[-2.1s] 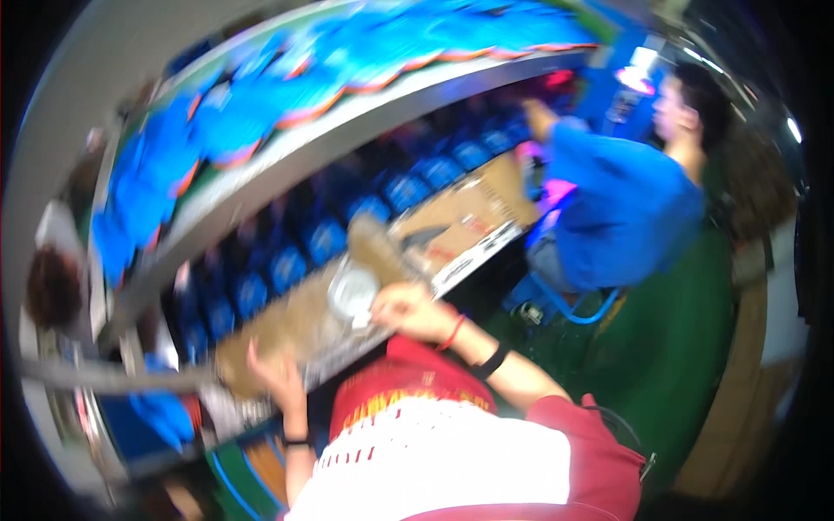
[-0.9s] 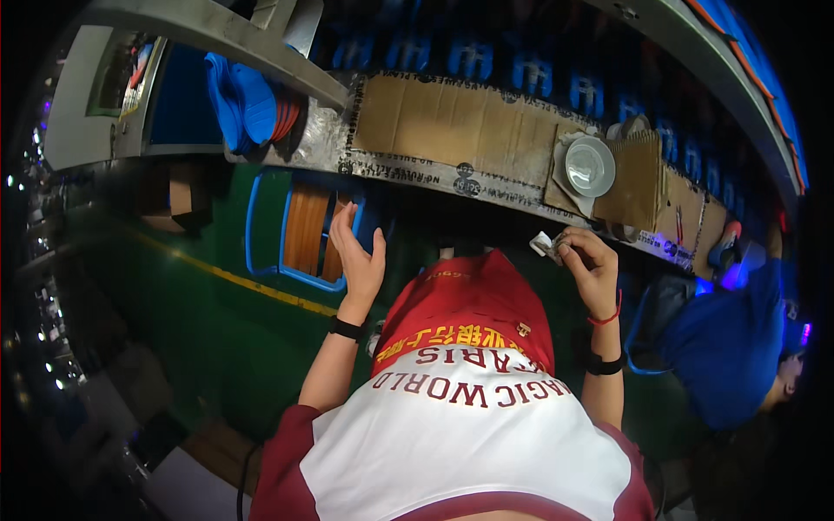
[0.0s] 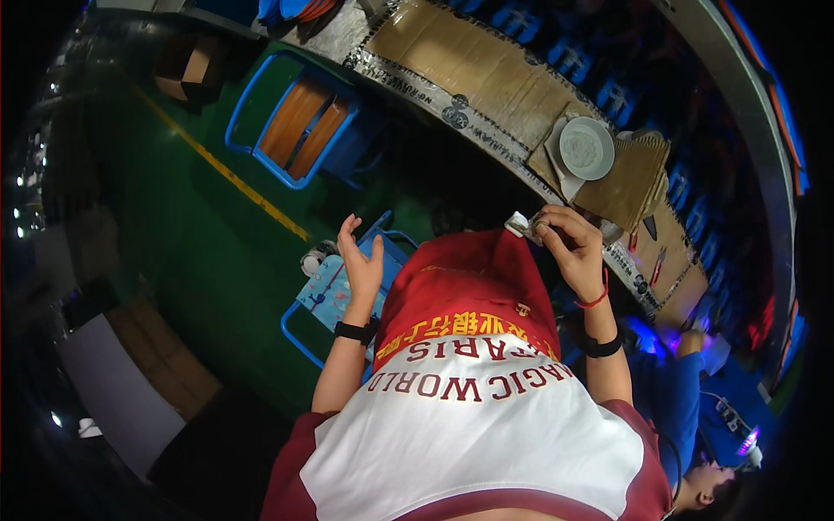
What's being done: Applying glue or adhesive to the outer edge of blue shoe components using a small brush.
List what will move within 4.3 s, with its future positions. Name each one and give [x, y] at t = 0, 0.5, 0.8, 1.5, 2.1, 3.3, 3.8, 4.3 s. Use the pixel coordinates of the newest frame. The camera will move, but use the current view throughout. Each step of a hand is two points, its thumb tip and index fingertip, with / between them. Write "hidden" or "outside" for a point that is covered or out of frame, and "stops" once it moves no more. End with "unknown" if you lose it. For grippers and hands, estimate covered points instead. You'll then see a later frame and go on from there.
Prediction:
small glue brush: [521, 225] [500, 202] [487, 155] [428, 134] [500, 149] [574, 152] [577, 150] [520, 74]
blue shoe sole: outside outside outside outside [312, 56] [487, 21] outside outside
left hand: [377, 238]/[352, 216] [366, 235]/[341, 217] [346, 199]/[323, 180] [311, 4]/[316, 13] [307, 110]/[316, 99] [442, 82]/[456, 56] [466, 62]/[481, 31] [494, 45]/[497, 15]
right hand: [545, 228]/[542, 220] [524, 204]/[521, 198] [510, 158]/[508, 154] [447, 140]/[447, 138] [513, 163]/[516, 160] [576, 160]/[579, 162] [588, 162]/[591, 162] [531, 105]/[543, 92]

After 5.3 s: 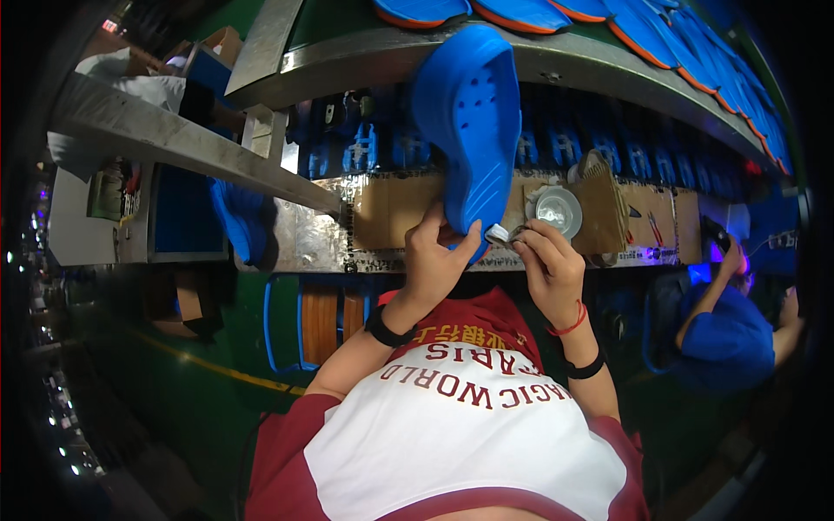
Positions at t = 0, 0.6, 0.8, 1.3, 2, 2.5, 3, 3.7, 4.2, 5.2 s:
small glue brush: [500, 236] [551, 234] [532, 231] [515, 235] [510, 238] [549, 230] [549, 216] [556, 229] [500, 243] [496, 229]
blue shoe sole: [474, 133] outside outside [439, 6] stops
blue shoe sole: [240, 221] [240, 221] [240, 221] [240, 221] [277, 236] [345, 209] [344, 209] [447, 158] [483, 141] [480, 126]
left hand: [477, 224]/[462, 199] outside outside [246, 275]/[244, 290] [287, 281]/[290, 274] [348, 262]/[350, 256] [326, 230]/[317, 229] [457, 240]/[440, 200] [475, 230]/[463, 211] [472, 219]/[454, 193]
right hand: [523, 243]/[525, 237] [565, 243]/[565, 233] [552, 239]/[551, 231] [530, 242]/[529, 234] [524, 242]/[523, 239] [554, 237]/[556, 235] [551, 224]/[553, 222] [569, 235]/[570, 230] [520, 257]/[524, 248] [520, 237]/[521, 227]

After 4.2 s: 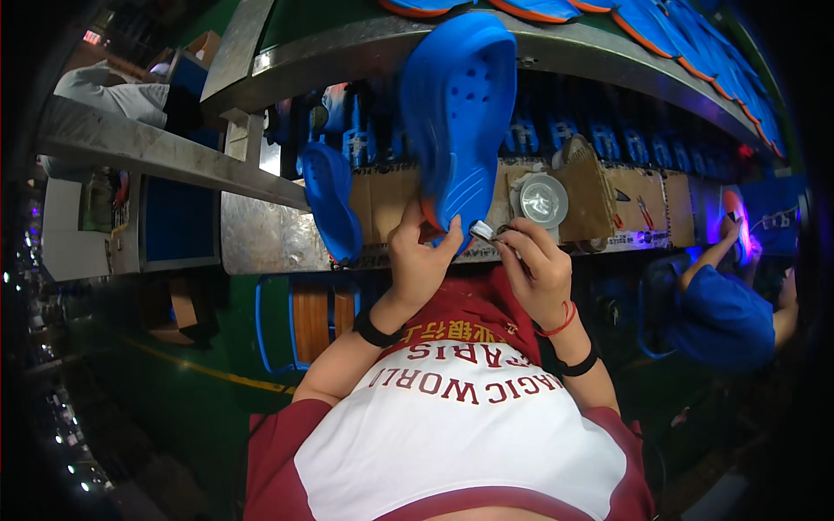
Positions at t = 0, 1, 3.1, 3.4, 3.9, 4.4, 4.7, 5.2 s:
small glue brush: [483, 232] [479, 217] [517, 217] [477, 223] [480, 214] [466, 218] [511, 191] [538, 205]
blue shoe sole: [461, 128] [457, 112] [373, 2] stops
blue shoe sole: [331, 202] [331, 202] [406, 143] [426, 132] [410, 126] [413, 122] [338, 72] [294, 22]
left hand: [457, 220]/[443, 201] [454, 209]/[434, 183] [434, 223]/[416, 200] [447, 222]/[431, 200] [441, 217]/[424, 194] [438, 211]/[421, 189] [382, 143]/[341, 118] [330, 146]/[364, 141]
right hand: [505, 246]/[508, 236] [504, 225]/[505, 215] [539, 222]/[540, 217] [499, 234]/[501, 225] [504, 220]/[505, 213] [491, 222]/[491, 214] [532, 203]/[531, 196] [550, 209]/[552, 206]

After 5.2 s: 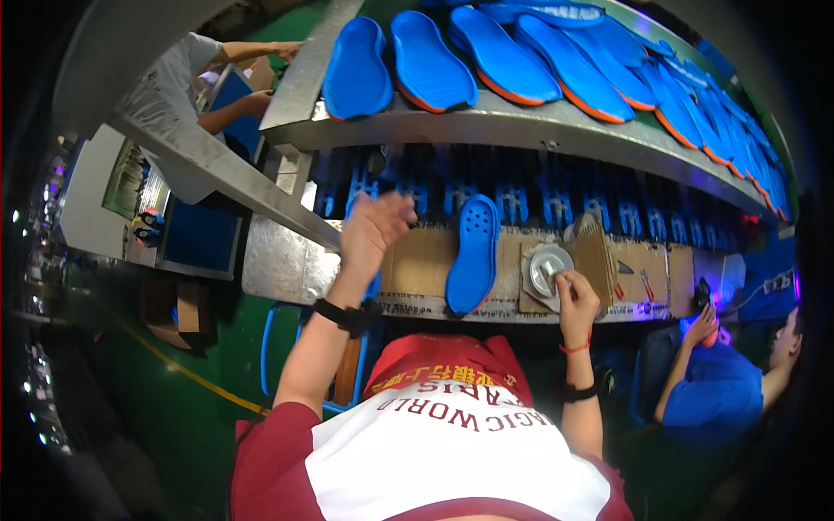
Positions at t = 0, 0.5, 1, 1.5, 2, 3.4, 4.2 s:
small glue brush: [550, 275] [545, 276] [551, 279] [510, 293] [512, 284] [547, 279] [545, 277]
blue shoe sole: [473, 254] [472, 251] [468, 225] [503, 206] [505, 207] [385, 80] [385, 80]
blue shoe sole: [359, 250] [359, 250] [359, 250] [359, 250] [359, 250] [359, 250] [351, 234]
left hand: [369, 197]/[401, 197] [452, 281]/[443, 264] [472, 302]/[463, 263] [489, 285]/[477, 251] [485, 283]/[474, 245] [437, 225]/[420, 200] [342, 273]/[350, 271]
right hand: [560, 280]/[562, 277] [549, 277]/[550, 275] [562, 282]/[563, 281] [524, 307]/[529, 299] [528, 296]/[531, 288] [557, 284]/[560, 281] [546, 277]/[548, 276]

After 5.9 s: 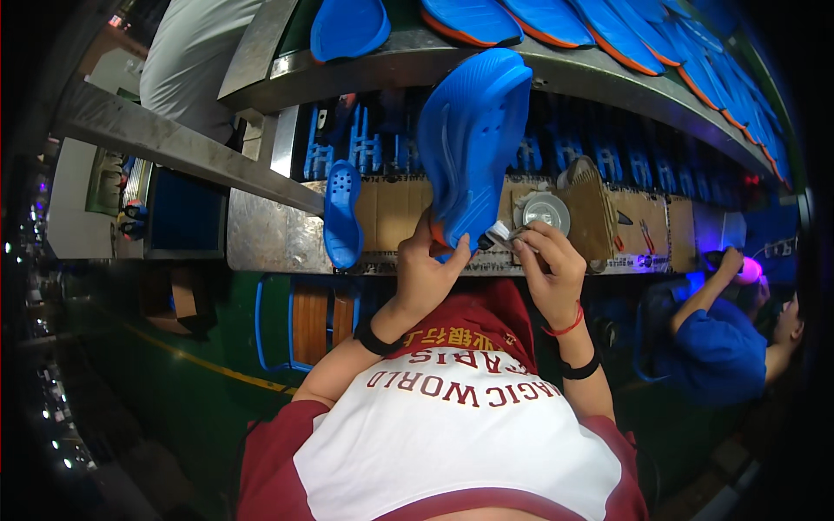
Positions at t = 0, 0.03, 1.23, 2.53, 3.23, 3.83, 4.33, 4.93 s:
small glue brush: [500, 234] [499, 234] [510, 233] [542, 230] [496, 245] [502, 236] [495, 235] [534, 231]
blue shoe sole: [472, 150] [473, 149] [310, 3] outside stops
blue shoe sole: [462, 207] [462, 207] [462, 207] [444, 180] [476, 146] [481, 147] [476, 133] [352, 1]
left hand: [465, 237]/[449, 203] [465, 237]/[449, 202] [296, 32]/[300, 33] [456, 249]/[448, 213] [473, 237]/[456, 198] [474, 240]/[460, 200] [470, 225]/[448, 184] outside
right hand: [523, 244]/[524, 237] [521, 245]/[523, 238] [531, 241]/[532, 234] [551, 230]/[553, 230] [518, 258]/[520, 250] [523, 248]/[525, 240] [523, 243]/[522, 235] [549, 236]/[549, 229]

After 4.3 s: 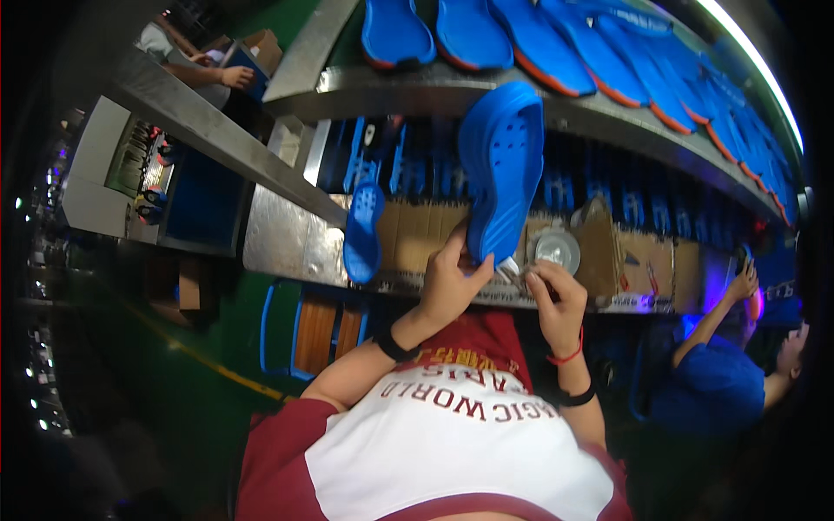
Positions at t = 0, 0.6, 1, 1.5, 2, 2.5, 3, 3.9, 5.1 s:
small glue brush: [511, 270] [546, 268] [549, 262] [551, 260] [528, 273] [506, 270] [512, 266] [547, 264] [548, 259]
blue shoe sole: [503, 172] [404, 32] stops
blue shoe sole: [503, 207] [503, 207] [474, 241] [452, 233] [475, 177] [486, 174] [487, 177] [426, 41] [426, 41]
left hand: [489, 258]/[473, 218] [438, 5]/[449, 4] [452, 283]/[439, 264] [454, 286]/[453, 256] [480, 263]/[460, 215] [482, 260]/[465, 212] [482, 261]/[464, 212] outside [369, 259]/[370, 246]
right hand: [536, 279]/[536, 272] [560, 275]/[560, 268] [555, 266]/[557, 265] [555, 263]/[557, 261] [545, 285]/[549, 278] [524, 283]/[527, 275] [532, 278]/[533, 271] [559, 276]/[560, 268] [553, 261]/[554, 260]

